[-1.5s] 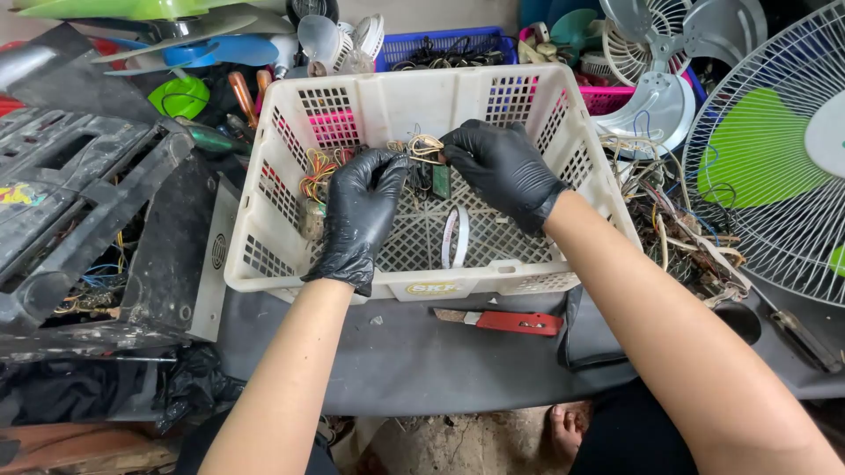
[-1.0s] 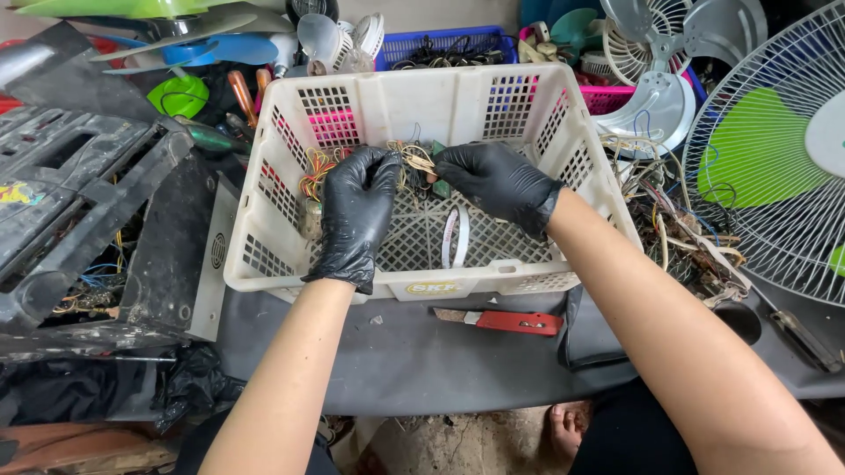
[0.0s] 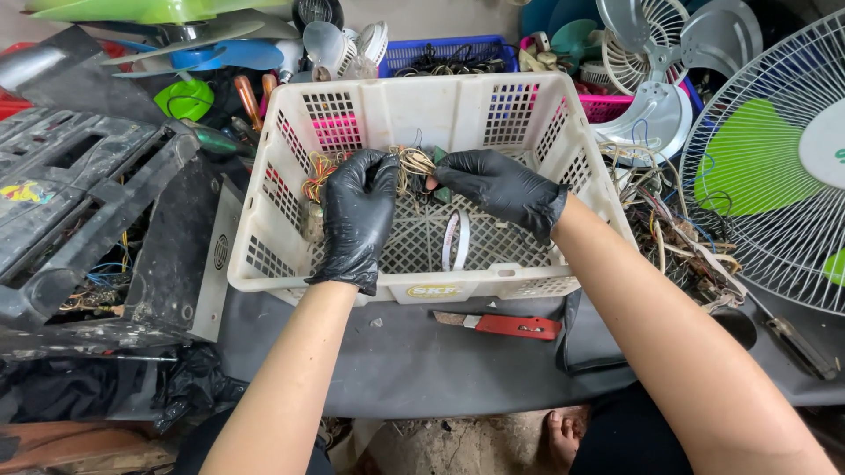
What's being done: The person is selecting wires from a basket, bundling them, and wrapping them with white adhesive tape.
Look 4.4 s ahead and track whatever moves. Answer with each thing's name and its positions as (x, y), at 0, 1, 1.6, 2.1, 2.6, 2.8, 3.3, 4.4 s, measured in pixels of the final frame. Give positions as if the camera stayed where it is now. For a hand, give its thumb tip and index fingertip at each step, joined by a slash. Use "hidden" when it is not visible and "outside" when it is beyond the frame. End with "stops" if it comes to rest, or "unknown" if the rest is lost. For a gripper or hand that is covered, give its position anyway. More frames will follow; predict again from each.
beige wire bundle: (415, 162) (447, 155) (525, 83) (452, 133) (446, 136) (426, 152) (424, 163) (472, 105)
left hand: (397, 159)/(397, 164) (410, 157)/(408, 158) (409, 171)/(414, 158) (423, 170)/(423, 148) (429, 170)/(429, 159) (428, 166)/(426, 158) (412, 157)/(412, 158) (442, 197)/(445, 175)
right hand: (435, 168)/(422, 175) (447, 156)/(439, 160) (517, 92)/(510, 90) (448, 135)/(444, 137) (445, 140)/(437, 147) (434, 163)/(424, 166) (426, 175)/(421, 185) (463, 105)/(455, 113)

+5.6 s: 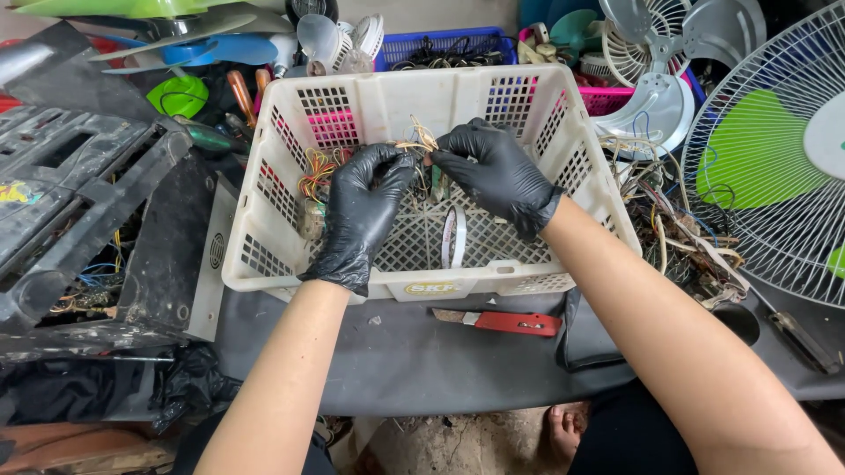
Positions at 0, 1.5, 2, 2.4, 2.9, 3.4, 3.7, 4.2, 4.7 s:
beige wire bundle: (424, 144) (453, 125) (451, 128) (443, 136) (514, 72) (445, 128) (429, 140) (408, 153) (471, 98)
left hand: (418, 161)/(412, 155) (410, 154)/(417, 160) (407, 155)/(403, 161) (409, 161)/(400, 163) (406, 162)/(405, 145) (424, 163)/(420, 153) (426, 172)/(427, 160) (429, 184)/(433, 178) (434, 184)/(439, 175)
right hand: (429, 154)/(435, 166) (447, 125)/(448, 149) (445, 128)/(444, 149) (437, 136)/(434, 156) (508, 86)/(492, 84) (439, 134)/(433, 144) (425, 150)/(421, 154) (421, 166)/(415, 161) (459, 105)/(445, 114)

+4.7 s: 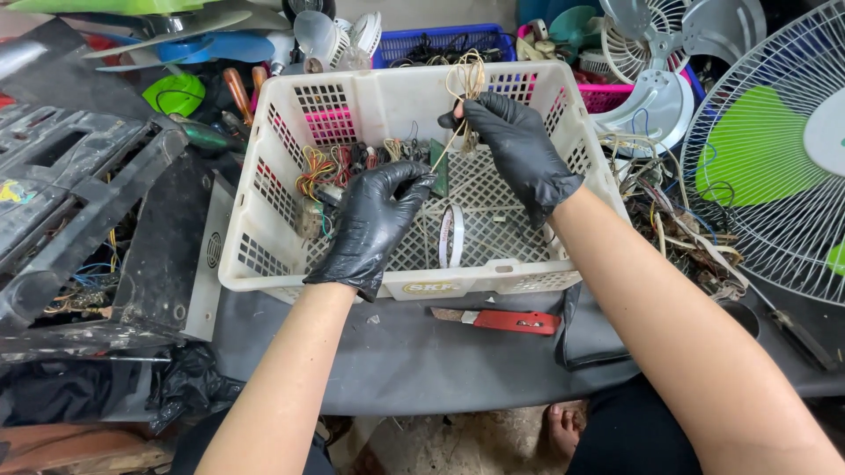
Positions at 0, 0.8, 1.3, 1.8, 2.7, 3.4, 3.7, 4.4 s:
beige wire bundle: (469, 95) (420, 142) (409, 154) (413, 158) (414, 145) (412, 151) (416, 155) hidden
left hand: (432, 182)/(437, 173) (424, 169)/(426, 159) (421, 163)/(419, 164) (415, 167)/(416, 161) (411, 158)/(413, 154) (415, 160)/(411, 153) (412, 163)/(406, 154) (375, 151)/(395, 148)
right hand: (457, 102)/(443, 112) (429, 156)/(419, 154) (425, 176)/(417, 166) (421, 186)/(410, 185) (422, 161)/(416, 158) (426, 171)/(420, 174) (424, 180)/(419, 181) (424, 185)/(419, 195)

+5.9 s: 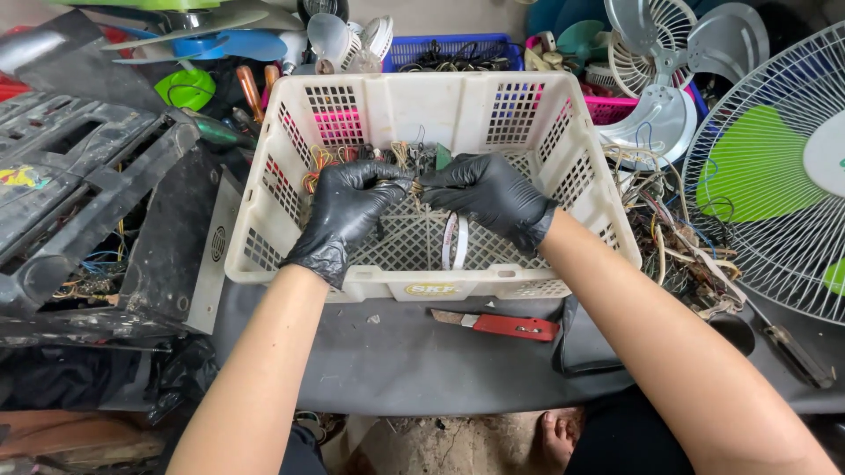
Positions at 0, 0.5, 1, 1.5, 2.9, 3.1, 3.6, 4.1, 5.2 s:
beige wire bundle: (415, 190) (422, 195) (427, 196) (439, 186) (429, 193) (431, 196) (420, 195) (422, 189) (435, 195)
left hand: (402, 184)/(406, 166) (419, 198)/(425, 181) (423, 193)/(430, 193) (422, 194)/(428, 190) (418, 199)/(419, 185) (420, 200)/(424, 192) (416, 192)/(421, 187) (428, 196)/(427, 181) (424, 196)/(430, 191)
right hand: (418, 202)/(417, 185) (430, 195)/(427, 199) (435, 190)/(430, 190) (445, 170)/(436, 166) (432, 196)/(427, 191) (432, 197)/(427, 192) (428, 190)/(423, 181) (439, 187)/(434, 177) (441, 194)/(438, 186)

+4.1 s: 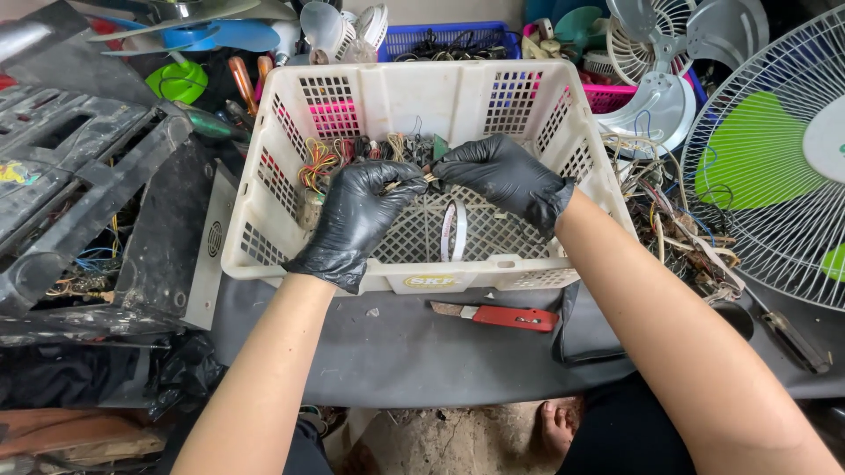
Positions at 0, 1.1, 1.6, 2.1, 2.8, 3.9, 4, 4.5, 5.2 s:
beige wire bundle: (421, 179) (434, 186) (430, 190) (435, 190) (435, 185) (424, 177) (424, 177) (421, 177) (418, 175)
white tape roll: (454, 231) (454, 231) (454, 231) (454, 231) (454, 231) (450, 228) (446, 222) (442, 218) (469, 187)
left hand: (427, 187)/(426, 172) (423, 187)/(429, 182) (418, 197)/(419, 191) (429, 188)/(434, 179) (420, 190)/(426, 184) (414, 183)/(421, 176) (414, 184)/(421, 176) (411, 183)/(419, 174) (411, 183)/(419, 167)
right hand: (438, 177)/(432, 168) (440, 184)/(437, 176) (437, 191)/(434, 183) (440, 184)/(435, 182) (435, 176)/(427, 173) (468, 254)/(446, 248) (467, 257)/(455, 250) (455, 267)/(467, 265) (468, 236)/(472, 230)

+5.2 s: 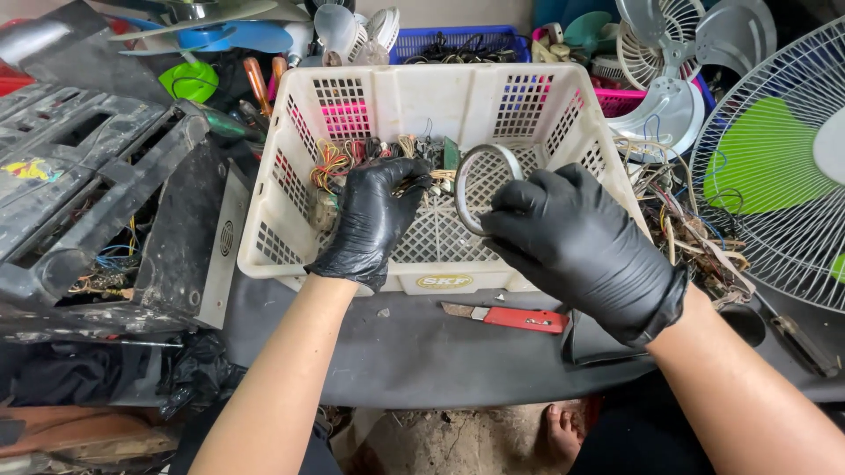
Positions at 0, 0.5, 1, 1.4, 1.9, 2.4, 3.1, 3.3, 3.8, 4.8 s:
beige wire bundle: (433, 177) (407, 137) (438, 143) (455, 151) (478, 164) (487, 164) (488, 171) (485, 169) (479, 176) (481, 191)
white tape roll: (488, 189) (460, 177) (461, 171) (468, 173) hidden hidden (470, 155) (469, 150) (478, 144) (478, 148)
left hand: (426, 185)/(435, 170) (406, 143)/(399, 135) (443, 155)/(429, 146) (453, 168)/(447, 163) (468, 184)/(467, 179) (474, 187)/(473, 182) (480, 200)/(474, 183) (481, 198)/(469, 178) (480, 184)/(465, 165) (467, 197)/(458, 176)
right hand: (487, 237)/(491, 232) (483, 186)/(484, 186) (474, 175)/(477, 181) (465, 178)/(471, 189) (471, 176)/(478, 197) (475, 173)/(479, 198) (479, 179)/(479, 207) (479, 178)/(473, 205) (481, 181)/(477, 202) (486, 186)/(487, 195)

